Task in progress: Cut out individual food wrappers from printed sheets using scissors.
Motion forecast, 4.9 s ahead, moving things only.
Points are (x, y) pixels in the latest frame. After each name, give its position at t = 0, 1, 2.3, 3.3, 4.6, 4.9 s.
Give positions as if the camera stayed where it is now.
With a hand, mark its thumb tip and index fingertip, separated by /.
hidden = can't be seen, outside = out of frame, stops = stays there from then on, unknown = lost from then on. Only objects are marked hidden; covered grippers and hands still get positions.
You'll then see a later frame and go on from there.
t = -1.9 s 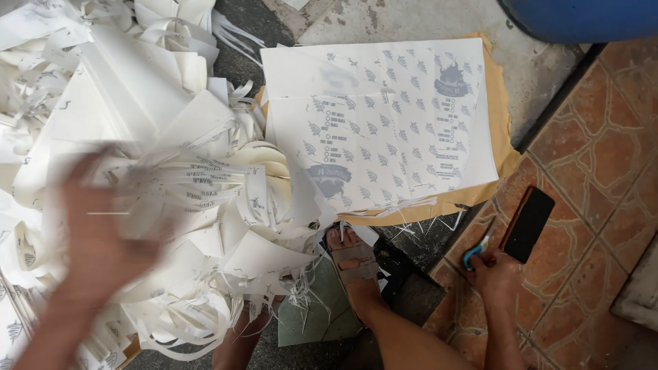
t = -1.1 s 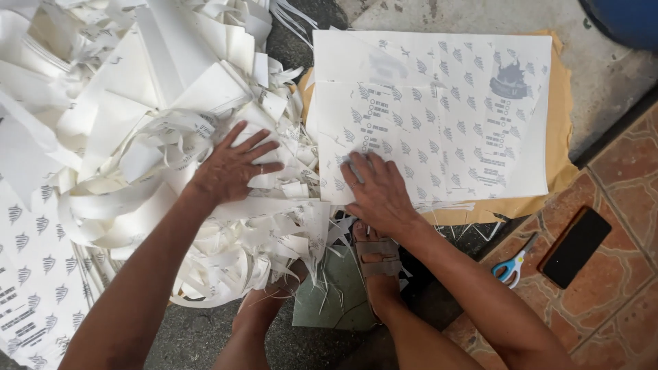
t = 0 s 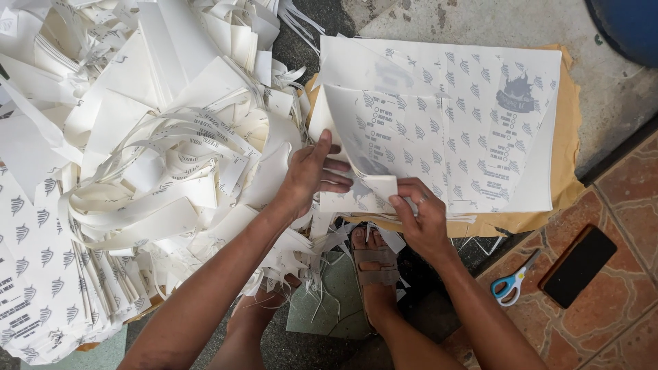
left hand: (328, 131)/(341, 154) (348, 196)/(330, 178) (356, 205)/(332, 175) (360, 191)/(360, 183) (347, 185)/(341, 194) (352, 182)/(349, 189)
right hand: (393, 195)/(387, 195) (349, 188)/(353, 155) (352, 198)/(352, 158) (364, 191)/(365, 172) (358, 192)/(355, 169) (364, 184)/(361, 158)

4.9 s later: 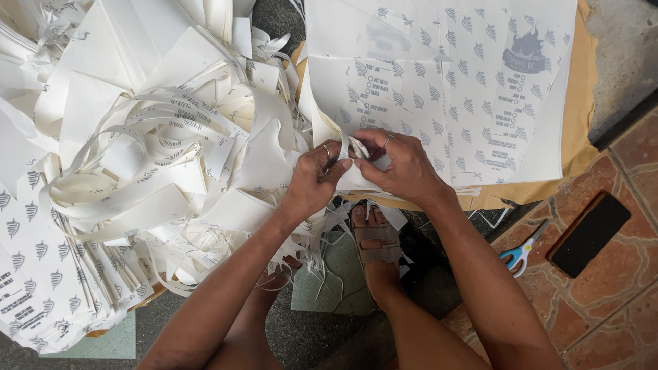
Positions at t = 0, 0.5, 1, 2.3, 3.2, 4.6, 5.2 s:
triangular white paper offcut: (324, 103) (325, 98) (328, 94) (330, 68) (328, 90) (332, 99) (337, 100)
left hand: (347, 159)/(345, 166) (344, 162)/(342, 171) (331, 139)/(327, 155) (357, 115)/(362, 117) (381, 194)/(355, 169) (364, 185)/(356, 190) (366, 189)/(351, 179)
right hand: (359, 160)/(355, 133) (353, 152)/(353, 135) (339, 159)/(340, 138) (368, 145)/(370, 134) (360, 158)/(366, 145) (359, 170)/(373, 164) (360, 176)/(371, 166)

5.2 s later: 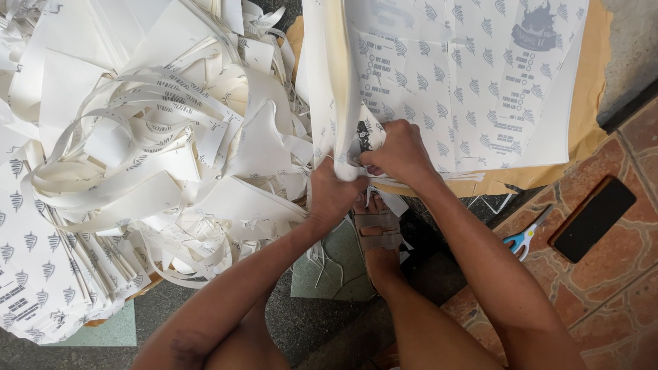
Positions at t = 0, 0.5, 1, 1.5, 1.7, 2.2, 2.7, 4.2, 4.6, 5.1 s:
triangular white paper offcut: (335, 80) (335, 79) (336, 79) (324, 82) (325, 81) (331, 81) (334, 83) (325, 54) stops
left hand: (367, 174)/(351, 164) (372, 170)/(354, 154) (375, 170)/(361, 158) (375, 172)/(357, 153) (376, 168)/(360, 153) (373, 166)/(357, 156) (378, 174)/(365, 155) (345, 78)/(323, 74) (332, 80)/(326, 72) (338, 83)/(332, 73)
right hand: (360, 161)/(372, 151) (363, 156)/(376, 153) (368, 159)/(381, 147) (356, 171)/(372, 151) (353, 163)/(373, 150) (374, 154)/(398, 161) (372, 155)/(386, 156) (383, 142)/(382, 121) (385, 140)/(378, 123) (398, 126)/(395, 118)

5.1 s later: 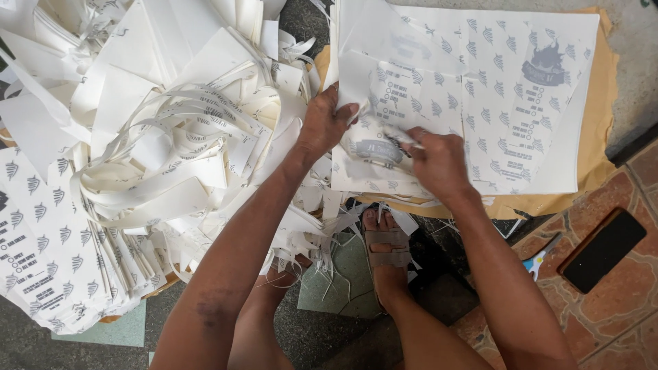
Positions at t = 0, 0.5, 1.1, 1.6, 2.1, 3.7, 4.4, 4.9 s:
bundle of printed food wrappers: (411, 115) (417, 115) (418, 121) (417, 117) (432, 117) (408, 144) (416, 128) (424, 132)
triangular white paper offcut: (352, 77) (351, 75) (359, 61) (356, 61) (354, 54) hidden (188, 203) (188, 203)
left hand: (358, 105)/(353, 96) (365, 92)/(351, 82) (360, 93)/(363, 78) (373, 84)/(361, 85) (368, 81)/(361, 83) (420, 59)/(405, 48) (430, 59)/(419, 61) (440, 53)/(432, 63)
right hand: (412, 147)/(409, 140) (416, 146)/(415, 143) (428, 132)/(443, 150) (423, 140)/(424, 143) (463, 129)/(492, 159) unknown

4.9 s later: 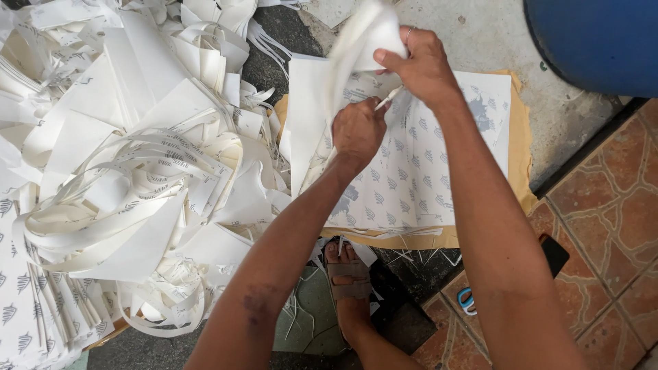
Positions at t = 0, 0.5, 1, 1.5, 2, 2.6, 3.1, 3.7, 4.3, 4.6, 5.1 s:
bundle of printed food wrappers: (375, 170) (372, 162) (372, 162) (372, 161) (369, 161) (363, 169) (363, 178) (380, 178) (373, 176) stops
left hand: (384, 103)/(378, 110) (386, 115)/(358, 103) (379, 121)/(362, 116) (372, 145)/(363, 134) (355, 140)/(351, 139) (341, 156)/(342, 152) (340, 164)/(339, 174) (363, 161)/(357, 169) (353, 169)/(349, 181) stops
right hand: (380, 54)/(386, 56) (406, 74)/(407, 78) (423, 64)/(426, 77) (422, 62)/(422, 74) (407, 135)/(414, 136) (405, 133)/(413, 137) (405, 177)/(413, 174) (423, 181)/(423, 185) (415, 171)/(416, 176) stops

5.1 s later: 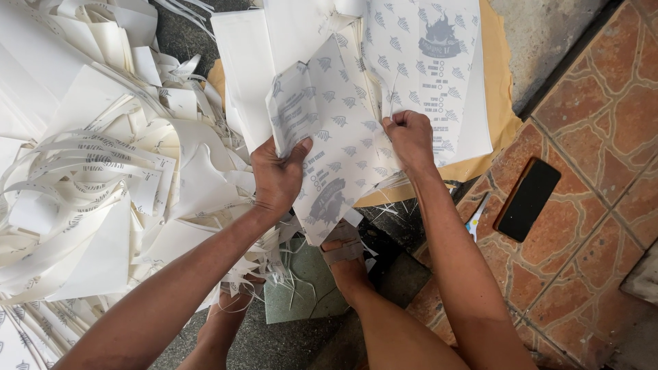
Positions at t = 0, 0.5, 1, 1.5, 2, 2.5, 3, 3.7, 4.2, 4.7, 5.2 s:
bundle of printed food wrappers: (329, 139) (322, 149) (317, 162) (335, 170) (268, 169) (205, 148) (100, 158) outside outside outside outside
left hand: (308, 135)/(309, 150) (301, 144)/(301, 154) (301, 158)/(299, 174) (307, 174)/(304, 179) (253, 165)/(245, 157) (183, 150)/(170, 143) (74, 167)/(56, 165) outside outside outside outside
right hand: (387, 120)/(387, 125) (390, 118)/(389, 126) (403, 128)/(400, 124) (400, 159)/(399, 147) (397, 153)/(401, 146) (359, 149)/(349, 128) (278, 152)/(279, 158) (185, 191)/(153, 156) (133, 161)/(143, 173) (166, 189)/(133, 147) (232, 182)/(226, 169)

